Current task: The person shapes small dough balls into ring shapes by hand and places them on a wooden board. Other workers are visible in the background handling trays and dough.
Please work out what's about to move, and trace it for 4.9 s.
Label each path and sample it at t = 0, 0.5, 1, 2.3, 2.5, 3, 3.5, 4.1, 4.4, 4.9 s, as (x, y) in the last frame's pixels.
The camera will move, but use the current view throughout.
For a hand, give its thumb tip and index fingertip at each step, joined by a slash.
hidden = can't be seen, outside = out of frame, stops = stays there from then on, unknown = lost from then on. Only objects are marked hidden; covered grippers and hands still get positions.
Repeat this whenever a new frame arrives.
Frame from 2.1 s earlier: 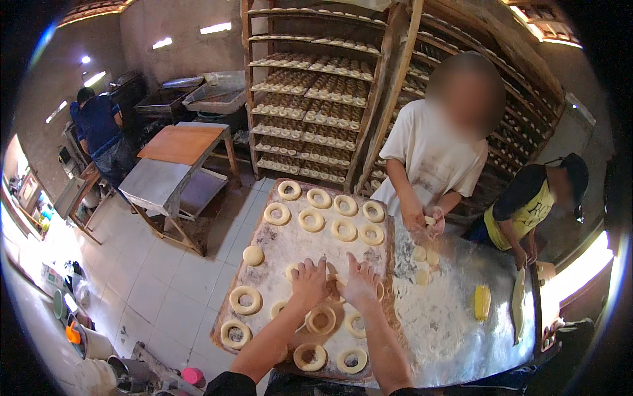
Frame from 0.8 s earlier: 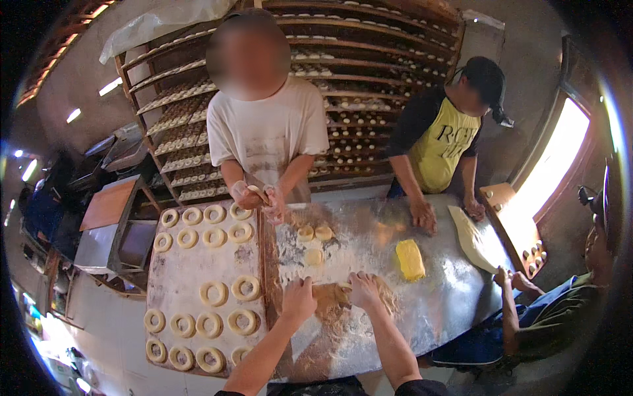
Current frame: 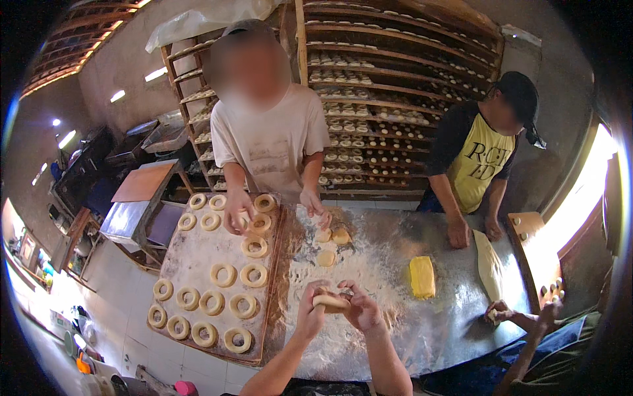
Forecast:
dough piece: (317, 292) (317, 292) (317, 292) (317, 292) (317, 292) (315, 297) (323, 300) (317, 306) (255, 293) (179, 270)
dough piece: (331, 302) (308, 307) (240, 288) (198, 269) stops
left hand: (330, 302)/(323, 281) (298, 293)/(298, 292) (232, 274)/(236, 272) (204, 274)/(190, 255) (202, 271)/(186, 253) (287, 287)/(283, 277) (323, 304)/(323, 287) (313, 297)/(306, 291) (260, 291)/(261, 291) (186, 265)/(190, 265)
right hand: (353, 298)/(342, 286) (326, 289)/(302, 281) (262, 267)/(245, 260) (205, 273)/(210, 244) (242, 266)/(253, 246) (315, 300)/(323, 292) (329, 292)/(335, 271) (332, 288)/(312, 277) (270, 294)/(257, 280) (190, 261)/(187, 255)

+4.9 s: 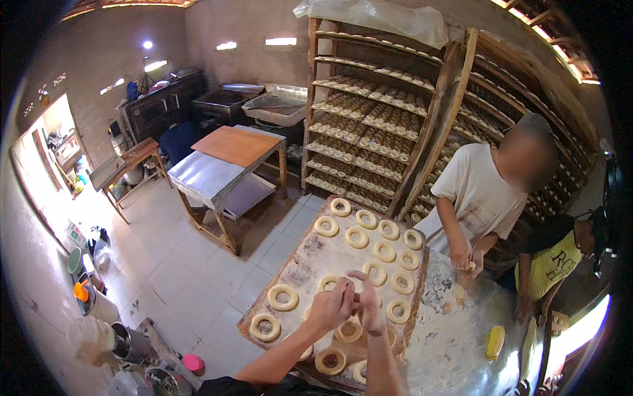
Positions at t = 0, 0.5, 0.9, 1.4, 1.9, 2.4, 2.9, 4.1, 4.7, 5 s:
dough piece: (355, 298) (307, 265) (301, 276) stops
dough piece: (458, 292) (458, 292) (458, 292) (458, 292) (452, 320) (476, 330) (470, 338) (341, 272) (312, 248) (309, 243)
left hand: (351, 289)/(350, 289) (305, 242)/(295, 233) (295, 275)/(289, 251) (360, 296)/(368, 295) (439, 326)/(435, 322) (455, 327)/(465, 312) (458, 338)/(455, 331) (344, 270)/(339, 262) (314, 248)/(309, 229) (300, 244)/(294, 221)
right hand: (373, 292)/(353, 278) (318, 246)/(338, 242) (304, 272)/(319, 249) (455, 308)/(458, 306) (445, 321)/(451, 315) (461, 336)/(461, 318) (470, 339)/(457, 323) (351, 263)/(343, 256) (321, 244)/(336, 224) (330, 253)/(346, 232)

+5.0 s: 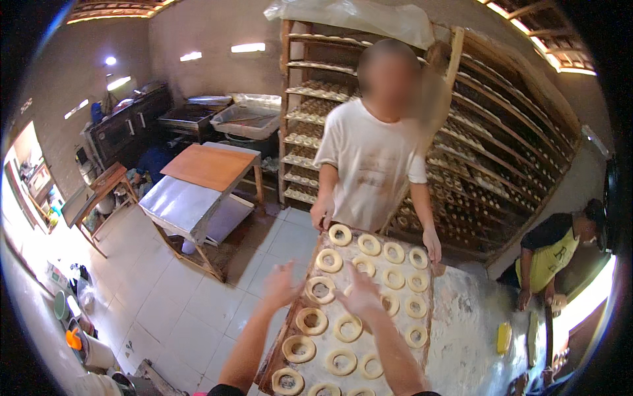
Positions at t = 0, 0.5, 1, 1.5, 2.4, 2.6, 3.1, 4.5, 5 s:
dough piece: hidden hidden (344, 389) (344, 389) (443, 365) stops
dough piece: hidden hidden (381, 392) (415, 391) (461, 382) stops
dough piece: hidden hidden (370, 363) (370, 363) (369, 365) (395, 366) (448, 343) stops
dough piece: hidden hidden (400, 367) (400, 367) (396, 368) (411, 373) (457, 363) outside outside
left hand: (303, 284)/(292, 260) (224, 375)/(223, 371) outside/(328, 392) (342, 384)/(340, 382) (355, 364)/(349, 357) (380, 363)/(380, 357) (438, 343)/(438, 335) outside/(412, 392) outside
right hand: (339, 292)/(352, 266) (458, 391)/(459, 386) outside/(400, 385) (410, 394)/(416, 380) (386, 367)/(394, 357) (406, 374)/(411, 362) (451, 363)/(456, 357) (432, 395)/(418, 377) outside/(420, 392)

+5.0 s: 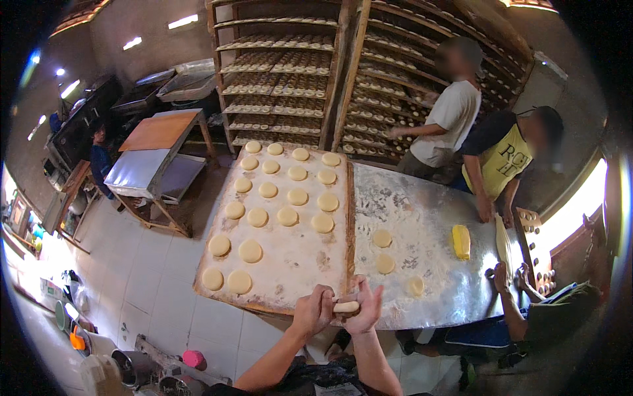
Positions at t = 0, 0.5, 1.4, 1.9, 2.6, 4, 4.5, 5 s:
dough piece: (414, 286) (414, 286) (414, 286) (415, 285) (414, 288) (359, 274) (348, 266) (329, 258)
dough piece: (345, 307) (352, 302) (328, 289) (330, 294) stops
left hand: (330, 293)/(330, 292) (338, 290)/(335, 281) (315, 299)/(310, 268) (318, 293)/(307, 267) (410, 292)/(405, 288) (348, 260)/(345, 255) (334, 248)/(332, 250) (320, 247)/(309, 221)
right hand: (370, 298)/(343, 280) (372, 294)/(348, 274) (331, 293)/(347, 269) (388, 291)/(400, 278) (410, 291)/(416, 273) (361, 260)/(350, 247) (358, 250)/(343, 243) (336, 249)/(357, 228)

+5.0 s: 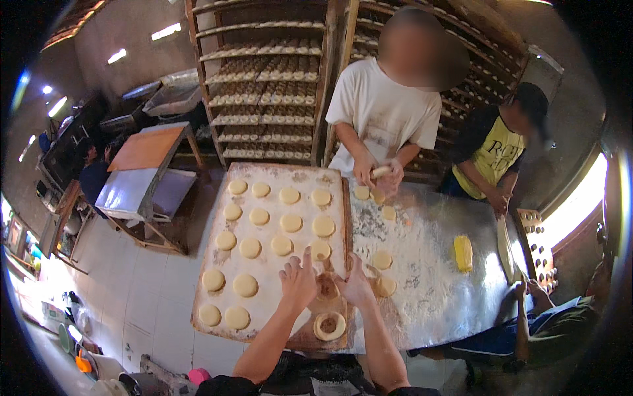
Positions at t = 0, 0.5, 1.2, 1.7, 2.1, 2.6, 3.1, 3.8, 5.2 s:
dough piece: (386, 286) (386, 286) (386, 286) (382, 289) (410, 296) (405, 304) (386, 318) (318, 321) (285, 326)
left hand: (317, 274)/(305, 248) (321, 328)/(311, 301) (315, 329)/(310, 299) (371, 301)/(360, 289) (406, 302)/(398, 296) (394, 305)/(386, 288) (366, 312)/(363, 309) (304, 311)/(301, 307) (329, 308)/(319, 285)
right hand: (334, 274)/(355, 251) (333, 326)/(344, 306) (333, 321)/(340, 304) (381, 290)/(386, 280) (403, 298)/(409, 278) (417, 293)/(403, 282) (389, 303)/(368, 299) (318, 306)/(306, 292) (379, 259)/(385, 250)

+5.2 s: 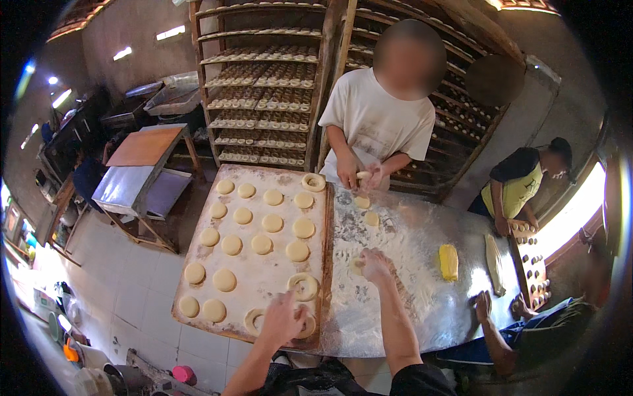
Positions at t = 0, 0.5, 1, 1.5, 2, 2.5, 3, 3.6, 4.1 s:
dough piece: (359, 265) (387, 284) (378, 295) (373, 303) (311, 294) (284, 272) (264, 285) stops
dough piece: (225, 280) (225, 280) (225, 280) (225, 280) (225, 280) (225, 280) (225, 280) (229, 288) (387, 293)
dough piece: (214, 311) (214, 311) (214, 311) (214, 311) (214, 311) (214, 311) (214, 311) (225, 309) (357, 287)
left hand: (304, 308)/(295, 285) (380, 289)/(375, 287) (365, 292)/(362, 276) (353, 290)/(349, 288) (297, 281)/(294, 279) (280, 264)/(270, 257) (251, 291)/(235, 271) (239, 316)/(232, 308) (360, 302)/(364, 286)
right hand: (360, 264)/(367, 256) (380, 290)/(389, 271) (389, 289)/(375, 269) (376, 279)/(353, 272) (329, 274)/(302, 266) (281, 262)/(286, 250) (272, 283)/(284, 254) (236, 292)/(239, 276) (389, 294)/(395, 286)

